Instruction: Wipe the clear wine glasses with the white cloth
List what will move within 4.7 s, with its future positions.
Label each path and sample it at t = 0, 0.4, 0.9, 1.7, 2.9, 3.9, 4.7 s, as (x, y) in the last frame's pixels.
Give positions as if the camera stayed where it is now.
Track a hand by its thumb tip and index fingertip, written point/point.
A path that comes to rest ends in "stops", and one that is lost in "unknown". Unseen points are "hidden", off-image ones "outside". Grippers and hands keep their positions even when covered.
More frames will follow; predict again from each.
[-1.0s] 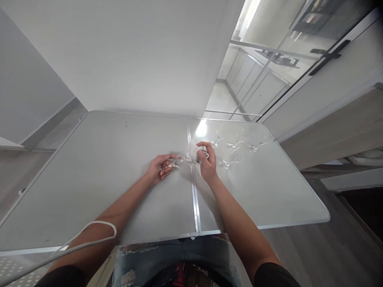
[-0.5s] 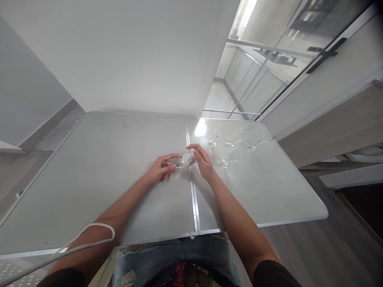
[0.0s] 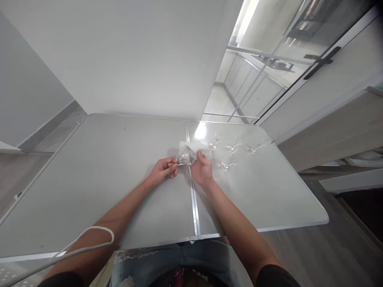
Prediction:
clear wine glass: (184, 159) (184, 157) (185, 167) (181, 165) (171, 162) (163, 157) (161, 157)
white cloth: (193, 152) (193, 149) (187, 159) (185, 155) (179, 175) (170, 169) (161, 172)
left hand: (177, 165)/(178, 167) (176, 163)/(176, 166) (178, 174)/(181, 171) (181, 171)/(182, 171) (169, 161)/(172, 152) (161, 157)/(162, 147) (154, 149)/(165, 150)
right hand: (200, 149)/(194, 148) (187, 162)/(184, 160) (188, 159)/(187, 164) (186, 159)/(181, 157) (173, 170)/(174, 173) (164, 177)/(170, 174) (164, 184)/(157, 171)

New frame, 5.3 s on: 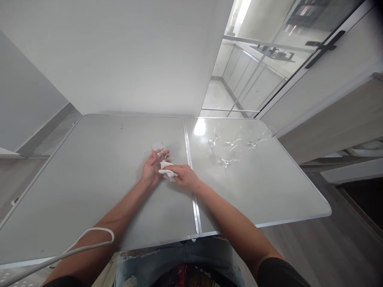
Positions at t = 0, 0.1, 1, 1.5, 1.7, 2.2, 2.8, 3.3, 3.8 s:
clear wine glass: (161, 156) (161, 157) (161, 154) (160, 154) (160, 154) (157, 153) (165, 154) (179, 162) (281, 176)
white cloth: (168, 170) (167, 171) (173, 168) (175, 167) (181, 163) (182, 162) (181, 168) (207, 173) (243, 181)
left hand: (154, 148)/(163, 150) (156, 149)/(164, 149) (155, 151)/(161, 146) (153, 150)/(159, 146) (155, 151)/(158, 146) (153, 149)/(154, 144) (165, 159)/(159, 145) (156, 160)/(162, 148) (173, 161)/(162, 169)
right hand: (173, 175)/(163, 173) (173, 176)/(163, 174) (169, 172)/(169, 169) (172, 169)/(170, 171) (174, 166)/(175, 165) (192, 154)/(180, 165) (169, 166)/(171, 161) (172, 166)/(170, 168) (250, 165)/(245, 163)

